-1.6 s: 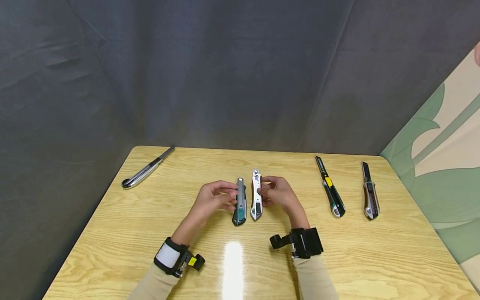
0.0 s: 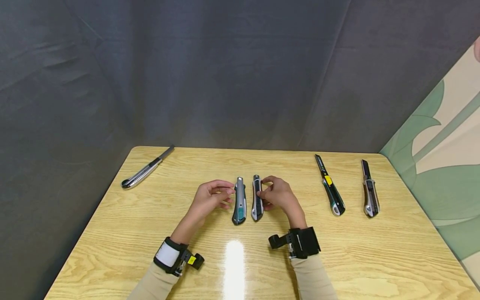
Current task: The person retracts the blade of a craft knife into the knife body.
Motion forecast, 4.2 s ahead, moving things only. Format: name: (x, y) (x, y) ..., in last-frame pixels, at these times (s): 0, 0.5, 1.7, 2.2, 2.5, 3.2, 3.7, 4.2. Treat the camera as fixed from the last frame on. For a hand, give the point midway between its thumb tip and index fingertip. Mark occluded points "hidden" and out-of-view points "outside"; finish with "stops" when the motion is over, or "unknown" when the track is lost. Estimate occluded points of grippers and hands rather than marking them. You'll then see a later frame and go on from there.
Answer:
silver and black craft knife: (257, 198) (269, 207) stops
dark green craft knife with yellow slider: (331, 189) (331, 189) (330, 189) (325, 186) (317, 184) (291, 180) (270, 181) (258, 179)
left hand: (237, 189) (236, 188) (245, 186) (246, 187) (247, 188) (252, 192) (257, 194) (260, 196)
right hand: (265, 189) (273, 180) (335, 185) (329, 183) (321, 179) (294, 176) (273, 175) (262, 173)

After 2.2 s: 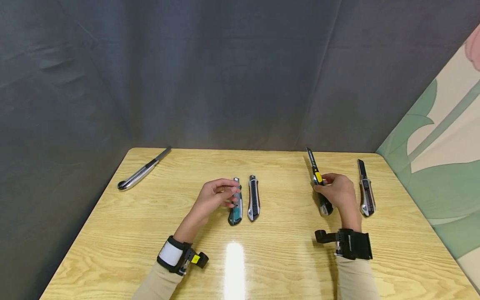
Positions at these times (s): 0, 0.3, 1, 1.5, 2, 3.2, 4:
dark green craft knife with yellow slider: (320, 185) (312, 183) (285, 180) (264, 180) (253, 179) stops
left hand: (242, 187) (242, 188) (247, 191) (252, 194) stops
right hand: (324, 182) (316, 179) (289, 176) (268, 175) (257, 173) (260, 169) (258, 169)

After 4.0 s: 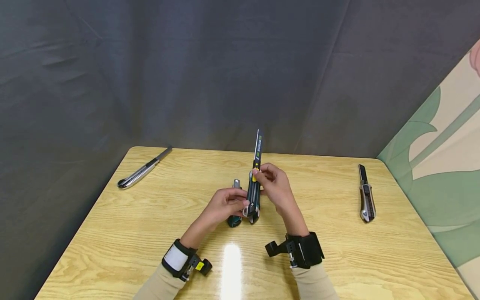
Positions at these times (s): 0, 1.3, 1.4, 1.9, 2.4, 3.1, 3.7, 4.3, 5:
left hand: (254, 199) (255, 197) (254, 197) (251, 196) (252, 197) (248, 192) stops
right hand: (259, 172) (259, 172) (258, 172) (255, 173) (255, 175) (252, 171) (252, 173) (251, 175) (250, 179)

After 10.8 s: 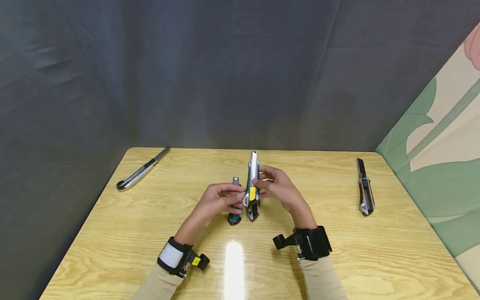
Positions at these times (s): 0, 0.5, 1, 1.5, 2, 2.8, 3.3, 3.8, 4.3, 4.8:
dark green craft knife with yellow slider: (253, 179) (268, 183) (269, 190) (268, 191) (268, 197) stops
silver craft knife with brown grip and dark blade: (365, 192) (365, 192) (365, 192) (365, 192) (365, 192) (365, 192) (365, 192) (365, 188) (359, 187) (350, 182)
left hand: (248, 192) (244, 191) (244, 190) (244, 190) (244, 190) (239, 189) stops
right hand: (258, 176) (272, 179) (275, 186) (276, 187) (280, 186) (335, 176) (373, 184) (372, 190) (369, 196) (355, 185)

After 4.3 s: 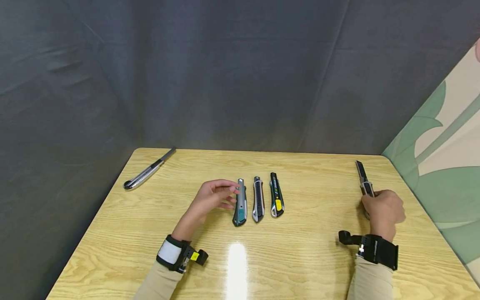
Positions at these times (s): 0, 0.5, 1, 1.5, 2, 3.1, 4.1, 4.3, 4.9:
silver craft knife with brown grip and dark blade: (367, 190) (358, 185) (330, 179) (303, 174) (275, 176) (265, 178) (262, 179) stops
left hand: (240, 187) (241, 188) (249, 193) (252, 195) (255, 193) (265, 201) (263, 200) (262, 199) (260, 197)
right hand: (377, 199) (362, 188) (336, 179) (307, 176) (278, 178) (269, 180) (267, 171) stops

